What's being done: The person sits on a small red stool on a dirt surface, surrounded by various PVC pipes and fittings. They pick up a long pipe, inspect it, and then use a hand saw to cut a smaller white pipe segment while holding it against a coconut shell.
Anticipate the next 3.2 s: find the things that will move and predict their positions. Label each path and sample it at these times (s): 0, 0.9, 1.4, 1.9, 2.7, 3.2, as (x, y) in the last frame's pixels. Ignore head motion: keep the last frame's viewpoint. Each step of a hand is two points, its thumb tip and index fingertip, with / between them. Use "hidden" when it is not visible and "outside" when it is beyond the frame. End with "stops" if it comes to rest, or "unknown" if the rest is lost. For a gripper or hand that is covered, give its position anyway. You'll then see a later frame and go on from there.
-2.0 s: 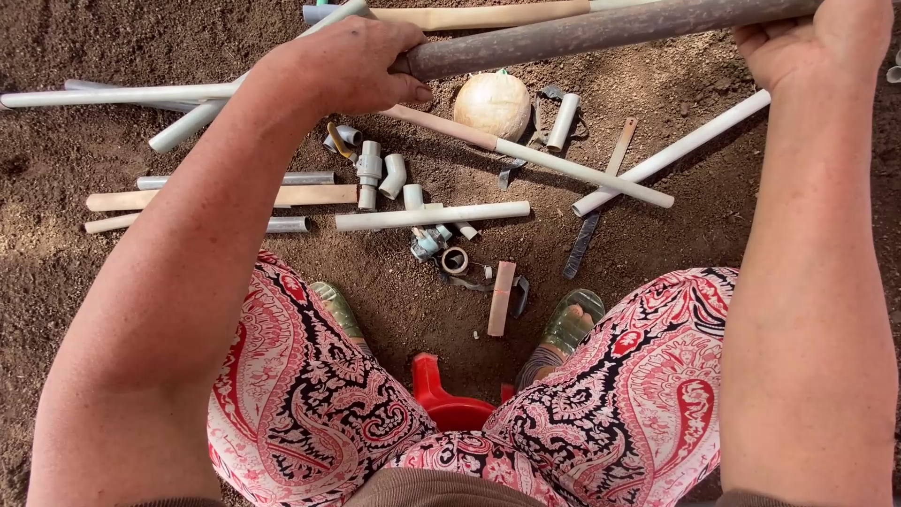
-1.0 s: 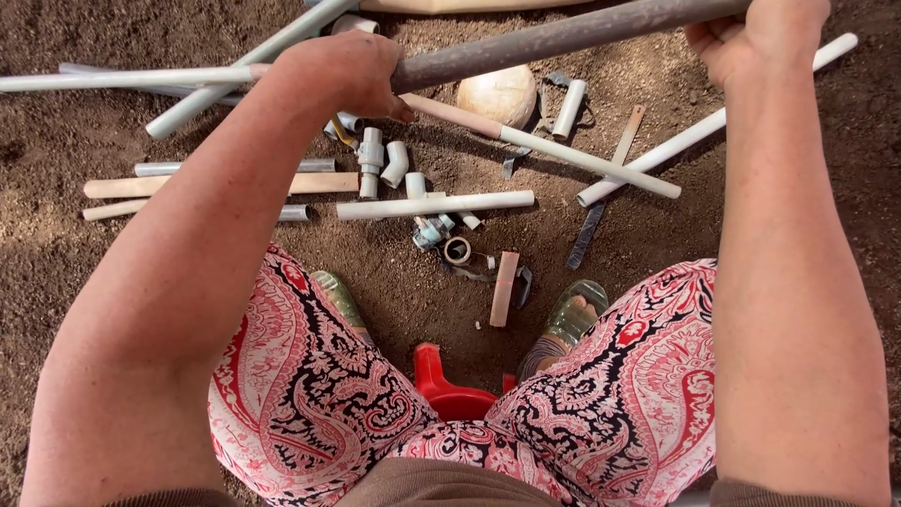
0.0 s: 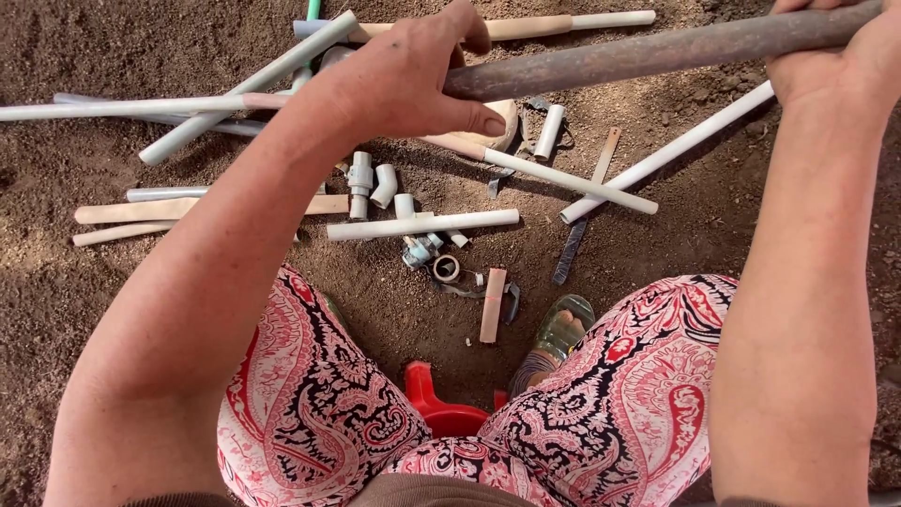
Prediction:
thick gray pipe with pink hose end: (704, 45) (685, 37) (680, 42) (688, 42) (682, 50) (687, 36)
left hand: (498, 133)/(478, 56) (454, 63)/(415, 66) (440, 101)/(434, 69) (425, 78)/(409, 71) (443, 98)/(440, 66) (452, 87)/(430, 62)

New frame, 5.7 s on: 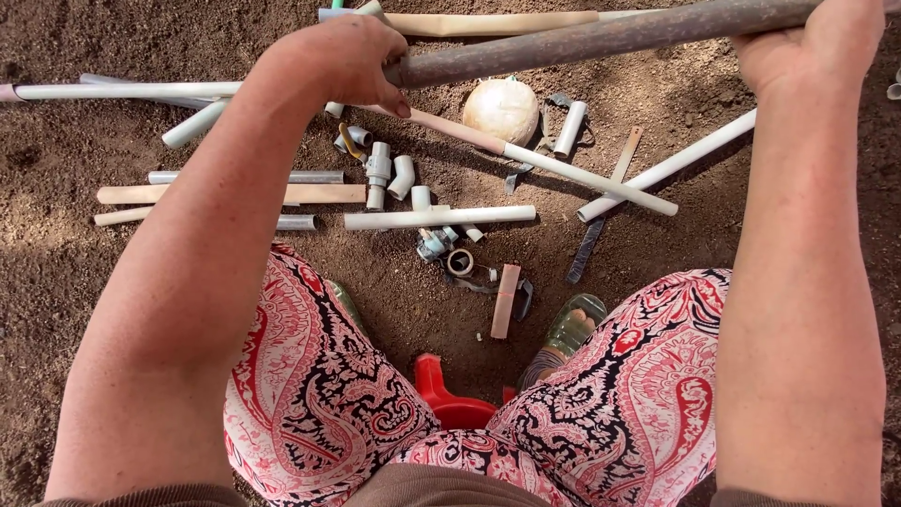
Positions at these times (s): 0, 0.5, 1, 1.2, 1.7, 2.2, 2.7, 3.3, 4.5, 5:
thick gray pipe with pink hose end: (662, 27) (706, 40) (704, 53) (699, 52) (792, 28) (724, 21) (509, 136) stops
long white pipe with pink hose sections: (415, 115) (415, 115) (415, 115) (415, 115) (415, 115) (415, 115) (415, 115) (415, 115) (325, 59) (335, 102)
thin off-white pipe: hidden hidden (374, 182) (370, 129) (329, 39) (310, 149) stops
left hand: (405, 115)/(398, 91) (478, 183)/(471, 153) (431, 168)/(439, 85) (440, 134)/(436, 124) (294, 91)/(291, 79) (359, 45)/(322, 48) (341, 54)/(328, 23) (329, 17)/outside (430, 43)/(417, 45) (423, 55)/(415, 37)

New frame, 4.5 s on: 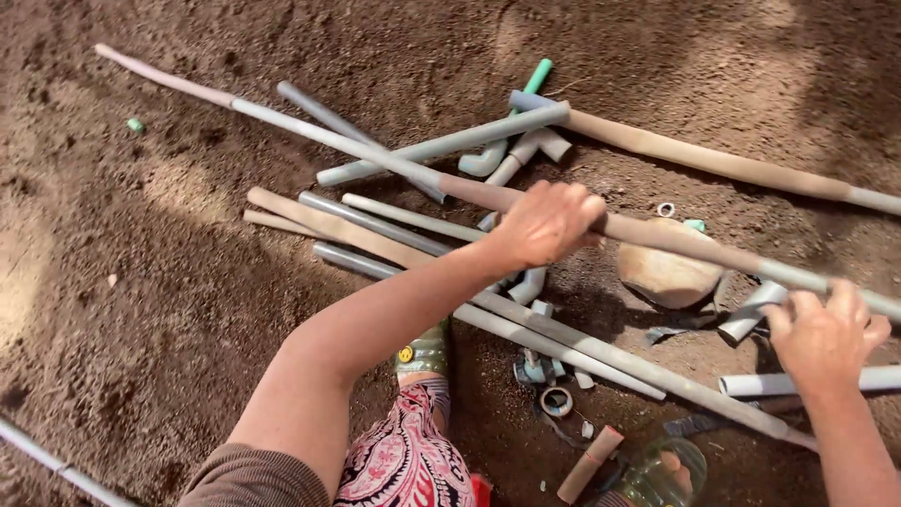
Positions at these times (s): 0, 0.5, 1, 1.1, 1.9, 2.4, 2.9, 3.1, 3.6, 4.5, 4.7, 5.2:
long white pipe with pink hose sections: (479, 193) (471, 211) (558, 229) (577, 231) (664, 262) (663, 262) (685, 283) (681, 282) (681, 282) (762, 292) (787, 291) (761, 318)
medium pale gray-green pipe: (443, 145) (443, 145) (443, 145) (443, 145) (443, 145) (443, 145) (447, 143) (439, 146) (509, 240) (532, 279) stops
left hand: (602, 231)/(585, 223) (588, 251)/(587, 230) (476, 208)/(468, 190) (486, 214)/(480, 195) (548, 253)/(519, 236) (565, 259)/(541, 240) (474, 166)/(468, 126) (448, 166)/(441, 131) (502, 251)/(506, 242) (461, 230)/(461, 206) (456, 227)/(457, 202) (427, 247)/(435, 220)
right hand: (766, 306)/(789, 305) (833, 313)/(826, 286) (878, 351)/outside (806, 326)/(838, 280) (828, 285)/(832, 319) (836, 322)/(839, 302) (855, 356)/(858, 342) (840, 349)/(859, 335) (823, 346)/(855, 331) outside outside outside

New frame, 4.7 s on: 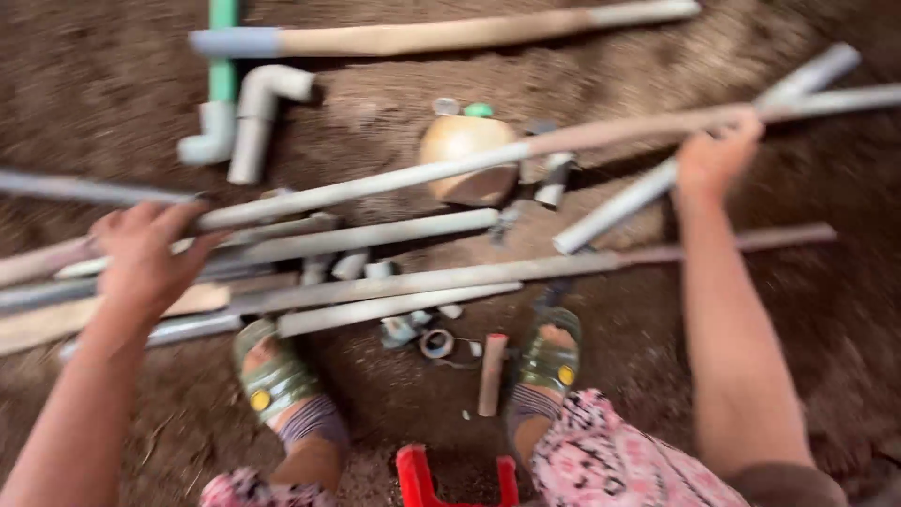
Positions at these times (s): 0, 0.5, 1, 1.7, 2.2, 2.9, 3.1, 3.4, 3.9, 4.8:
long white pipe with pink hose sections: (556, 141) (548, 176) (695, 123) (649, 134) (652, 135) (647, 137) (645, 139) (641, 142) (637, 141) (652, 136)
thin off-white pipe: (239, 237) (239, 237) (239, 237) (239, 237) (239, 237) (239, 237) (239, 237) (159, 257) (183, 285) (180, 291)
medium pale gray-green pipe: (359, 237) (359, 237) (359, 237) (359, 237) (359, 237) (359, 237) (356, 251) (361, 250) (369, 287) (369, 287)
small gray angled elbow fitting: (351, 265) (351, 265) (351, 265) (351, 265) (351, 265) (351, 265) (351, 265) (351, 265) (349, 258) (345, 247)
left hand: (220, 237)/(202, 208) (205, 276)/(194, 240) (389, 227)/(405, 193) (300, 249)/(275, 208) (310, 255)/(290, 260) (243, 224)/(229, 227) (300, 266)/(283, 258) (264, 233)/(263, 233) (299, 249)/(282, 256) (351, 249)/(342, 247)
right hand: (706, 141)/(729, 113) (724, 119)/(733, 116) (733, 120)/(746, 106) (528, 168)/(518, 178) (517, 159)/(537, 164) (528, 173)/(512, 140) stops

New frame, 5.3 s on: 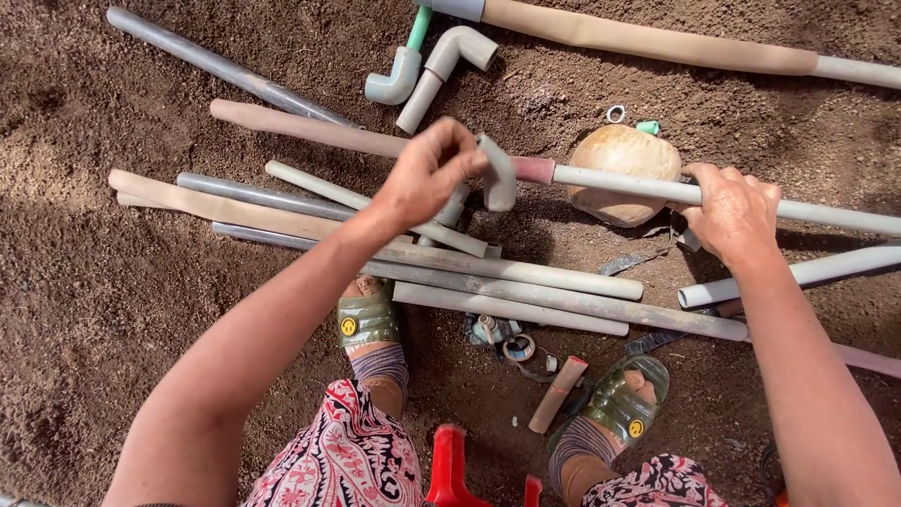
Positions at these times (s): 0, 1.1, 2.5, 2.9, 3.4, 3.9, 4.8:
long white pipe with pink hose sections: (873, 223) outside outside outside outside outside outside
small gray angled elbow fitting: (497, 173) (561, 242) stops
gray double-elbow pipe assembly: (443, 58) (441, 57) (637, 185) (536, 224) (533, 214) stops
left hand: (486, 157)/(471, 161) (410, 114)/(415, 92) (511, 225)/(525, 174) (475, 200)/(475, 168) (491, 205)/(468, 180) (495, 194)/(480, 165) (465, 183)/(468, 148)
right hand: (689, 214)/(685, 176) (698, 212)/(687, 174) (604, 226)/(625, 222) (596, 236)/(614, 204) (632, 207)/(634, 189) (643, 195)/(642, 174) (625, 196)/(645, 156)

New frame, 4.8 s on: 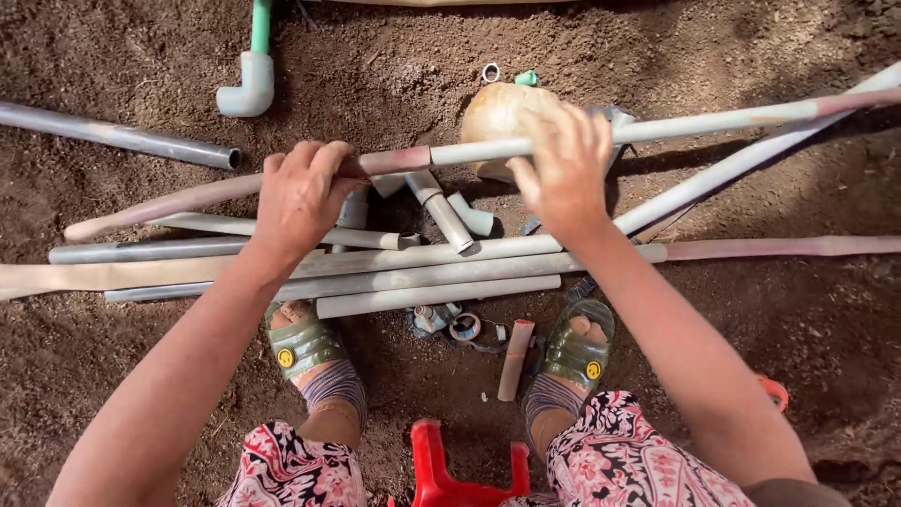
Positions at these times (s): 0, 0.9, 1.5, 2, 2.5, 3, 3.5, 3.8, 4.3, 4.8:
thick gray pipe with pink hose end: (528, 266) (528, 266) (528, 266) (521, 259) (567, 250) stops
medium pale gray-green pipe: (415, 256) (403, 259) (397, 255) (403, 250) (410, 224) (409, 224) (409, 225) stops
saw blade with black wrapped handle: (648, 237) (648, 237) (648, 237) (648, 237) (648, 237) (648, 237) (637, 238) (654, 238) (610, 291) (614, 118)
short white pipe segment: (438, 293) (438, 293) (438, 293) (459, 281) (469, 288) stops
short pink hose piece: (515, 359) (515, 359) (515, 359) (515, 359) (510, 374) (504, 316) stops
left hand: (359, 183)/(350, 147) (388, 242)/(384, 226) (406, 288)/(403, 233) (400, 250)/(387, 207) (386, 239)/(369, 199) (378, 236)/(360, 199) stops
right hand: (516, 157)/(519, 114) (499, 212)/(514, 182) (475, 254)/(473, 204) (502, 271)/(469, 225) (490, 330)/(493, 329) (530, 300)/(543, 290) (602, 263)/(635, 253) (604, 267)/(619, 274) (544, 319)/(522, 322) (590, 180)/(606, 162)

